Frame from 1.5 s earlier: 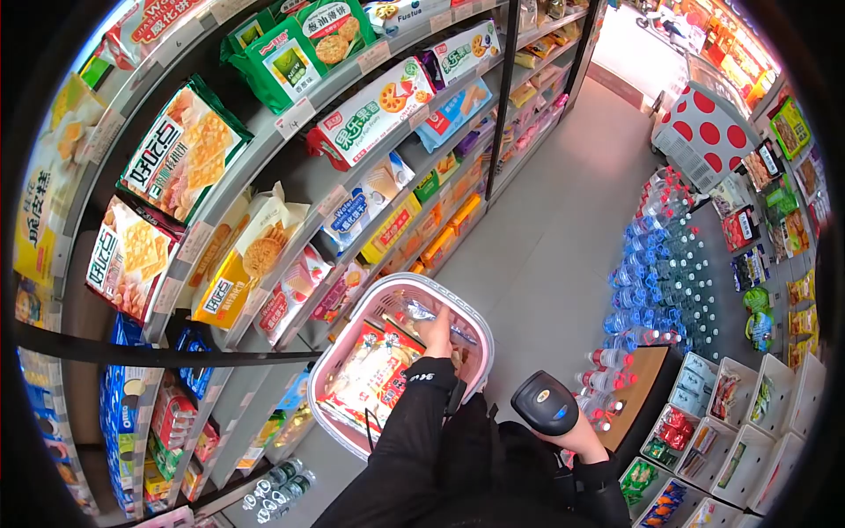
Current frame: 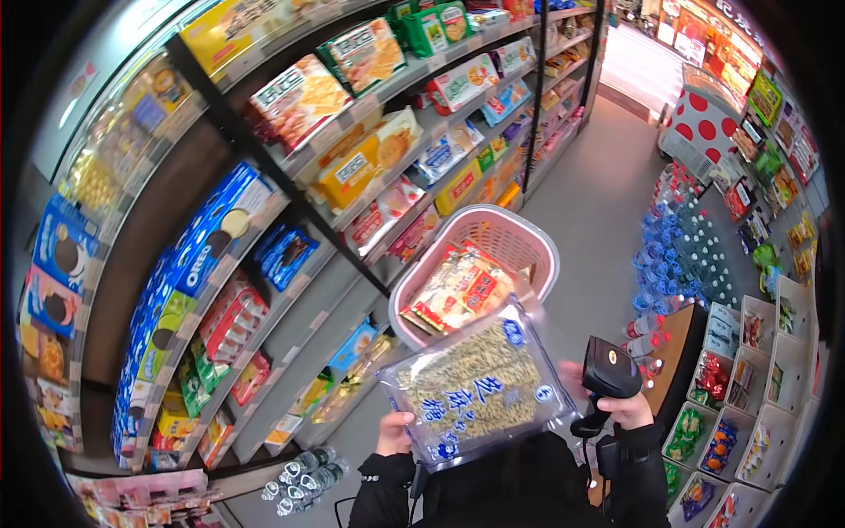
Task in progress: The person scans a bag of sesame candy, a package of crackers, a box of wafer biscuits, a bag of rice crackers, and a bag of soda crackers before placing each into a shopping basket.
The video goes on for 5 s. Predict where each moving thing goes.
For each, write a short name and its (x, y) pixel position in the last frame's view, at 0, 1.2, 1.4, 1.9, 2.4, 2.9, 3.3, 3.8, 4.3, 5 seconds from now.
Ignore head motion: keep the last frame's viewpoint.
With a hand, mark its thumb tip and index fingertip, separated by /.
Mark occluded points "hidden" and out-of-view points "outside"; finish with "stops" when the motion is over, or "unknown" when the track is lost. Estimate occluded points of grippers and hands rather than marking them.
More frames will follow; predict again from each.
black barcode scanner: (610, 370) (325, 447) (315, 455) (308, 459) (299, 459) (294, 460) (297, 460) (333, 447) (359, 385) (342, 309)
clear and blue sesame candy bag: (475, 387) (253, 445) hidden hidden hidden hidden hidden (293, 421) (302, 391) (296, 330)
left hand: (406, 416)/(424, 386) (255, 410)/(273, 410) unknown
right hand: (601, 408)/(587, 360) (312, 472)/(309, 434) (314, 483)/(308, 449) (312, 482)/(308, 458) (303, 479)/(301, 460) (301, 477)/(301, 461) (302, 480)/(300, 459) (324, 477)/(324, 435) (351, 417)/(357, 377) (342, 330)/(343, 317)

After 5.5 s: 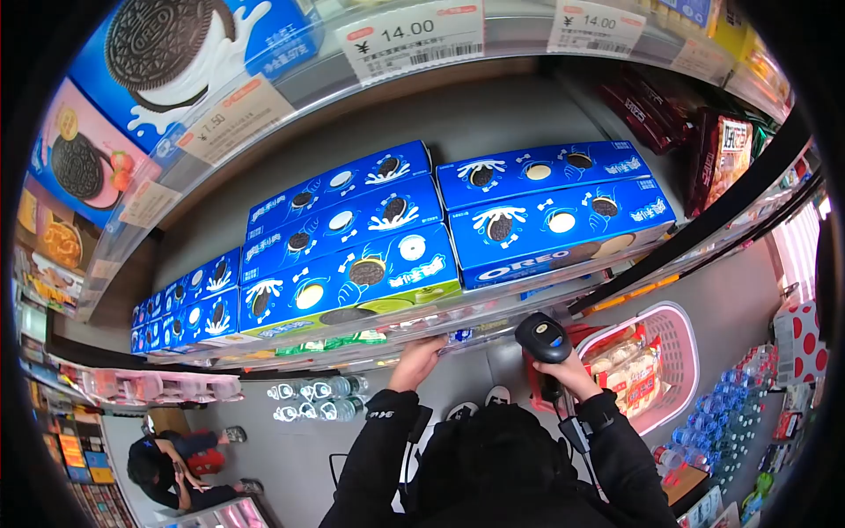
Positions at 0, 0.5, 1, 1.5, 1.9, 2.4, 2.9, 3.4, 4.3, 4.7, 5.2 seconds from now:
black barcode scanner: (544, 341) (546, 378) (528, 418) (497, 474) (527, 484) (632, 493) (649, 494) (649, 488) outside outside outside
clear and blue sesame candy bag: (475, 333) hidden hidden hidden hidden (498, 303) stops
red bag of round rice crackers: (626, 376) (626, 376) (626, 376) (626, 376) (626, 376) (626, 376) (626, 387) (640, 388) (480, 465) (376, 465) (317, 460)
left hand: (444, 339)/(443, 321) (442, 335)/(445, 317) (443, 351)/(434, 329) (430, 416)/(436, 407) (456, 412)/(464, 404) (608, 388)/(609, 374) (641, 378)/(629, 358) (650, 393)/(644, 379) (440, 480)/(451, 453) (372, 465)/(404, 467) (325, 468)/(363, 481)
right hand: (536, 366)/(537, 343) (541, 407)/(540, 381) (516, 447)/(524, 409) (485, 496)/(495, 469) (515, 507)/(526, 484) (618, 511)/(633, 486) (638, 509)/(647, 491) (636, 506)/(648, 482) outside/(519, 524) outside outside

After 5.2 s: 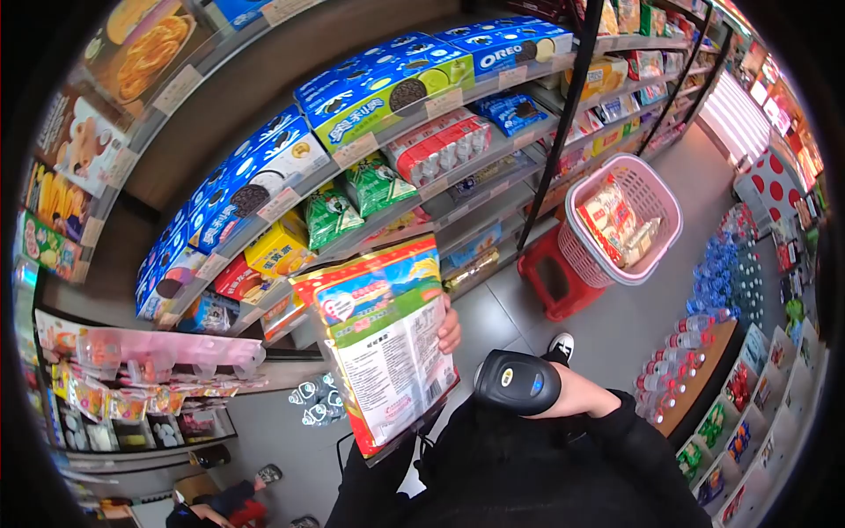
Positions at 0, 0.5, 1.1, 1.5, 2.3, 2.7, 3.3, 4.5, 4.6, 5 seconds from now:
black barcode scanner: (518, 383) (505, 391) (504, 389) (518, 384) (534, 354) (560, 317) (603, 276) (588, 236) (588, 236) (579, 231)
red bag of round rice crackers: (383, 343) (397, 326) (390, 328) (403, 326) (483, 340) (512, 323) (566, 279) (545, 229) (544, 229) (526, 212)
left hand: (403, 311)/(450, 306) (415, 293)/(456, 286) (409, 295)/(447, 287) (420, 293)/(456, 287) (452, 319)/(459, 323) (477, 343)/(471, 330) (526, 303)/(509, 289) (510, 257)/(507, 259) (510, 257)/(507, 260) (495, 241)/(491, 243)
right hand: (523, 415)/(512, 378) (509, 423)/(502, 397) (510, 422)/(500, 392) (521, 416)/(513, 387) (532, 392)/(522, 346) (565, 341)/(550, 318) (614, 301)/(596, 284) (596, 255)/(585, 241) (596, 256)/(584, 242) (584, 245)/(577, 227)

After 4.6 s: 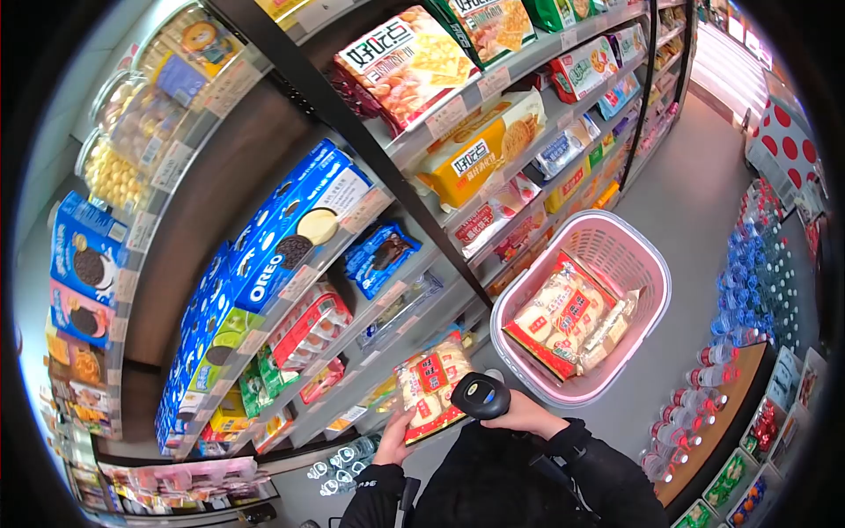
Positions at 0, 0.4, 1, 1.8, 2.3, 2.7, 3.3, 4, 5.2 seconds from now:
black barcode scanner: (481, 396) (479, 382) (513, 413) (522, 421) (574, 454) (605, 477) (609, 482) (481, 520) (459, 485)
red bag of round rice crackers: (434, 387) (428, 358) (443, 314) (443, 306) stops
red bag of round rice crackers: (560, 315) (560, 315) (560, 315) (560, 315) (565, 316) (566, 317) (544, 392) (401, 449) (329, 451)
left hand: (412, 409)/(416, 404) (407, 383)/(411, 378) (412, 330)/(411, 327) (433, 333)/(426, 323) (549, 313)/(534, 286) (559, 311)/(553, 305) (499, 420)/(500, 364) (399, 429)/(443, 422) (332, 427)/(369, 396)
right hand: (483, 425)/(477, 401) (477, 405)/(480, 375) (506, 433)/(509, 403) (515, 441)/(520, 410) (558, 478)/(571, 442) (584, 499)/(604, 468) (580, 517)/(610, 458) outside/(467, 517) (467, 516)/(453, 485)

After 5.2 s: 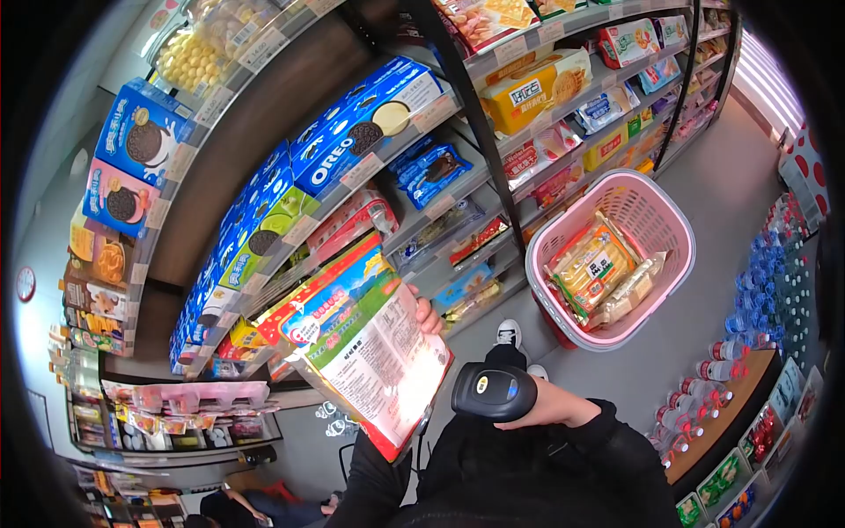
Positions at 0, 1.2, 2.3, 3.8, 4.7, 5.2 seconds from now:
black barcode scanner: (494, 392) (525, 341) (514, 312) (556, 351) (608, 389) (625, 410)
red bag of round rice crackers: (363, 346) (476, 350) (461, 292) hidden (483, 246) (483, 246)
orange and green rice cracker bag: (591, 268) (591, 268) (591, 268) (591, 268) (596, 269) (604, 254)
left hand: (373, 316)/(414, 288) (447, 372)/(453, 351) (438, 314)/(440, 304) (442, 269)/(441, 264) (588, 266)/(586, 256) (592, 257)/(590, 249)
right hand: (498, 427)/(487, 393) (519, 374)/(515, 335) (511, 335)/(513, 313) (543, 369)/(554, 339) (585, 403)/(607, 376) (601, 426)/(627, 397)

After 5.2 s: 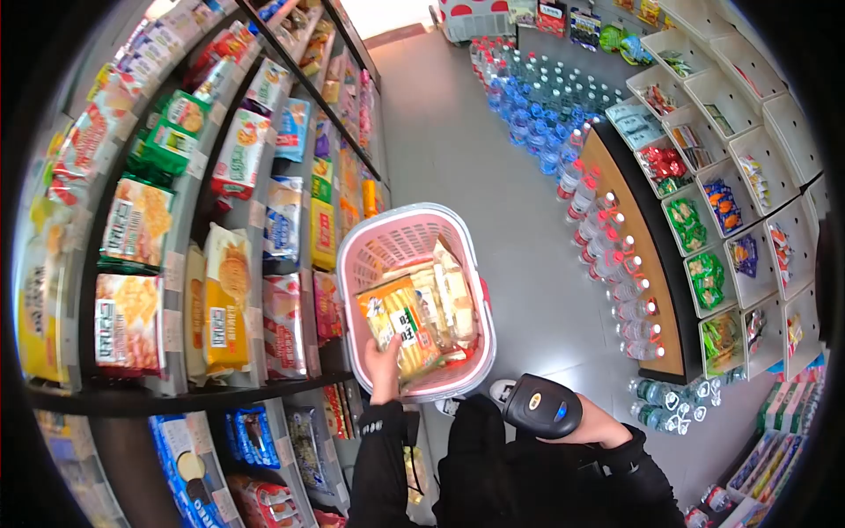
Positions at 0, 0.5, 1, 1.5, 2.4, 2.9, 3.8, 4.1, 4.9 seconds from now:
black barcode scanner: (543, 407) (451, 489) (450, 512) (454, 508) (432, 500) (413, 494) (466, 440) (466, 443) (462, 421)
orange and green rice cracker bag: (399, 326) (357, 477) outside outside (409, 496) (395, 508) hidden hidden (349, 461)
left hand: (397, 338)/(390, 332) (356, 498)/(346, 454) outside/(356, 489) outside/(339, 504) (423, 508)/(410, 490) (419, 513)/(404, 504) (360, 468)/(355, 469) (363, 465)/(356, 467) (394, 427)/(390, 418)
right hand: (541, 441)/(532, 397) (481, 512)/(425, 485) (485, 524)/(449, 516) (485, 524)/(455, 512) (460, 516)/(426, 501) (436, 509)/(413, 494) (477, 466)/(464, 437) (478, 466)/(460, 439) (484, 453)/(453, 424)

